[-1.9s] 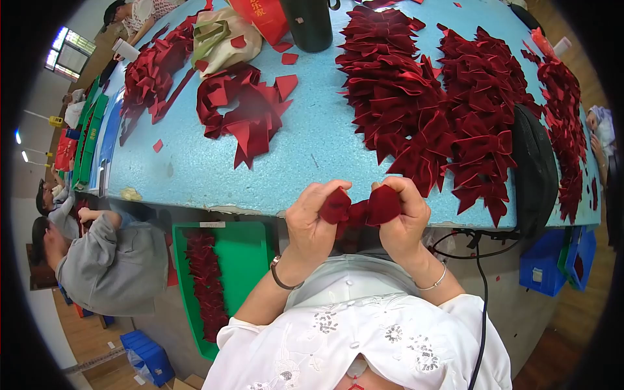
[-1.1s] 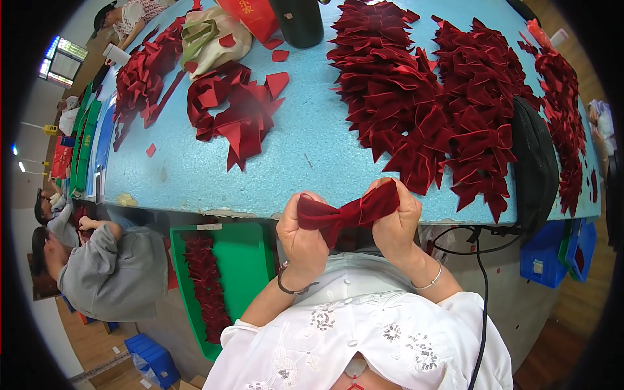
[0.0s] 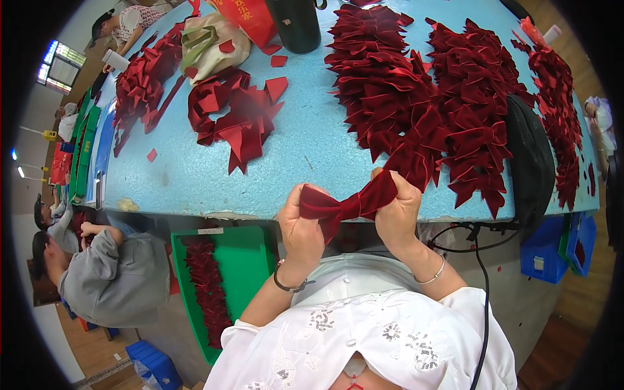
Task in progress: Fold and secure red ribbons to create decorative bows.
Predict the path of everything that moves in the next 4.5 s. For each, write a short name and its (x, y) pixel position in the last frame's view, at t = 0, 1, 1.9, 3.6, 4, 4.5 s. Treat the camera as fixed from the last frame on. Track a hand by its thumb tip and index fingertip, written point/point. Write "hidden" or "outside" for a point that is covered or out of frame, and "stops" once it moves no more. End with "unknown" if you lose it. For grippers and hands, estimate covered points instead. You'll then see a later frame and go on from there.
dark red velvet ribbon bow: (348, 207) (342, 205) (335, 217) (336, 212) (338, 215) (338, 217)
left hand: (316, 190)/(322, 196) (319, 203)/(324, 212) (283, 228)/(280, 202) (324, 197)/(327, 180) (325, 197)/(326, 182) (330, 204)/(332, 186)
right hand: (375, 174)/(370, 188) (372, 164)/(362, 186) (345, 173)/(350, 194) (341, 194)/(336, 185) (341, 197)/(335, 184) (340, 200)/(339, 188)

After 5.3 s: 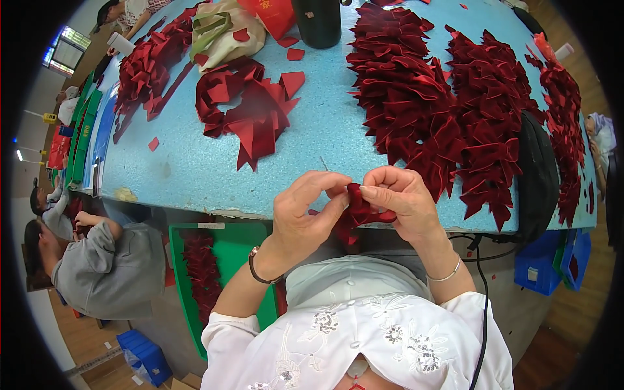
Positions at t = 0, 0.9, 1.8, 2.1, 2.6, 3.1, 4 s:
dark red velvet ribbon bow: (355, 212) (349, 209) (354, 218) (354, 220) (359, 225) (361, 219) (355, 219)
left hand: (338, 199)/(343, 182) (341, 198)/(338, 187) (350, 199)/(342, 202) (350, 204)/(342, 206) (351, 208)/(344, 210) (353, 205)/(342, 201) (348, 205)/(338, 193)
right hand: (367, 189)/(365, 188) (370, 193)/(369, 188) (362, 200)/(358, 190) (364, 205)/(362, 192) (363, 213)/(360, 201) (373, 202)/(367, 193) (375, 198)/(370, 189)

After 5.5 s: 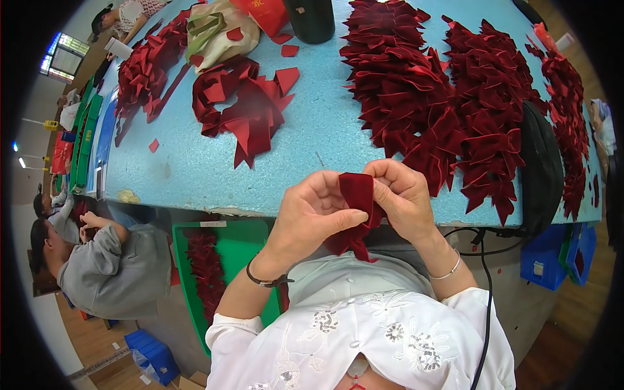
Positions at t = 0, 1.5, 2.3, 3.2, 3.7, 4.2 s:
dark red velvet ribbon bow: (356, 207) (351, 204) (350, 205) (350, 211) (341, 209) (337, 206)
left hand: (359, 204)/(355, 183) (358, 206)/(358, 178) (355, 209)/(346, 184) (344, 198)/(343, 189) (347, 219)/(340, 194) (342, 215)/(336, 190)
right hand: (368, 181)/(361, 178) (352, 210)/(363, 201) (353, 193)/(352, 198) (358, 190)/(355, 190) (370, 184)/(367, 176) (357, 201)/(360, 193)

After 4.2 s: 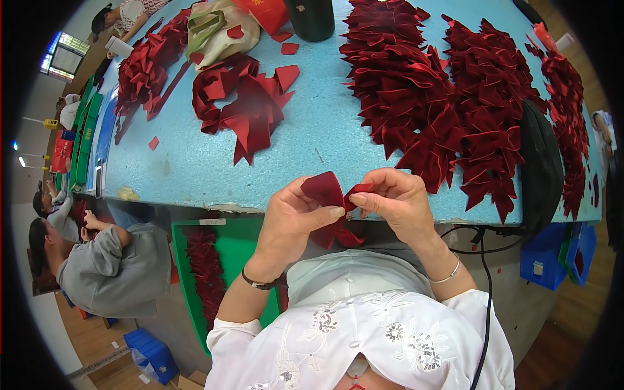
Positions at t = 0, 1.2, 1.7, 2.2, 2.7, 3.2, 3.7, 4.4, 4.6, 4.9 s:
dark red velvet ribbon bow: (336, 203) (345, 201) (344, 206) (347, 205) (346, 203) (345, 202) (350, 203) (354, 198) (370, 191) (372, 185)
left hand: (341, 212)/(335, 187) (352, 218)/(353, 194) (340, 205)/(339, 191) (343, 207)/(346, 190) (348, 211)/(349, 193) (340, 200)/(344, 190) (351, 220)/(355, 193) (352, 217)/(354, 190) (359, 211)/(360, 188) (317, 178)/(316, 164)
right hand: (356, 197)/(359, 189) (357, 197)/(357, 185) (362, 197)/(360, 195) (376, 177)/(370, 176) (362, 196)/(361, 193) (369, 181)/(363, 176) (375, 176)/(369, 173) (366, 186)/(368, 179) (361, 189)/(365, 180) (387, 172)/(389, 166)

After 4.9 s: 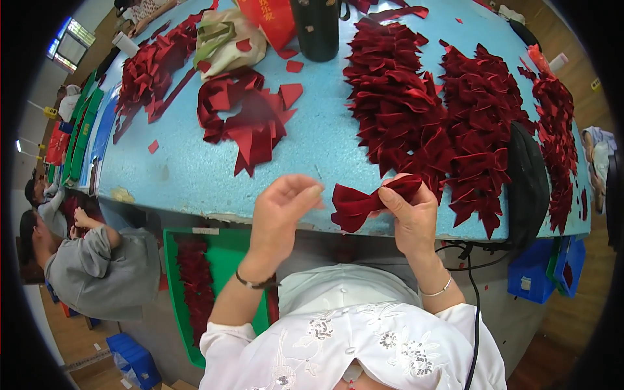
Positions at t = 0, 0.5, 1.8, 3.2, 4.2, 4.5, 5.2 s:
dark red velvet ribbon bow: (369, 202) (339, 200) (333, 211) (362, 156) (369, 140) (376, 148) (390, 154)
left hand: (317, 193)/(316, 179) (345, 208)/(341, 188) (340, 212)/(338, 204) (363, 157)/(362, 148) (369, 128)/(370, 125) (367, 137)/(367, 132) (378, 157)/(380, 127)
right hand: (383, 190)/(385, 185) (369, 208)/(371, 198) (358, 213)/(357, 201) (394, 155)/(389, 154) (441, 146)/(451, 142) (412, 151)/(419, 142) (411, 138)/(406, 139)

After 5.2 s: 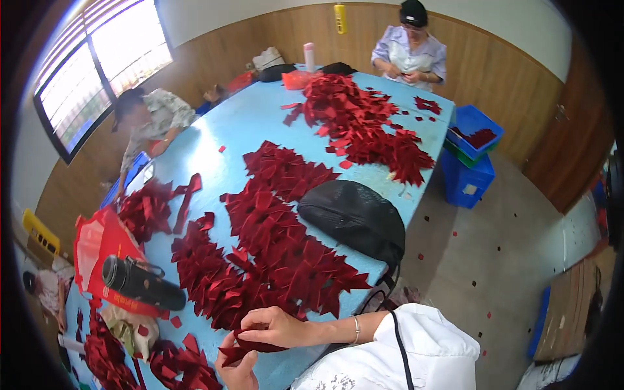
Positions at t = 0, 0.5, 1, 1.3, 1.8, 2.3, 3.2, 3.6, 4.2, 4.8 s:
dark red velvet ribbon bow: (250, 346) (246, 351) (255, 345) (250, 353) (242, 356) (249, 358) (259, 360) (257, 361) (262, 366) (255, 378)
left hand: (248, 352)/(234, 335) (255, 350)/(235, 332) (261, 347)/(242, 334) (252, 352)/(234, 336) (244, 356)/(228, 344) (249, 356)/(233, 344) (266, 356)/(263, 348) (272, 359)/(270, 354) (277, 369)/(274, 359) (270, 380)/(267, 374)
right hand: (245, 335)/(247, 331) (244, 338)/(251, 337) (255, 327)/(258, 328) (251, 331)/(249, 329) (250, 331)/(254, 334) (258, 346)/(261, 348) (257, 343)/(255, 344) (263, 346)/(267, 344) (268, 353)/(268, 352) (256, 368)/(260, 369)

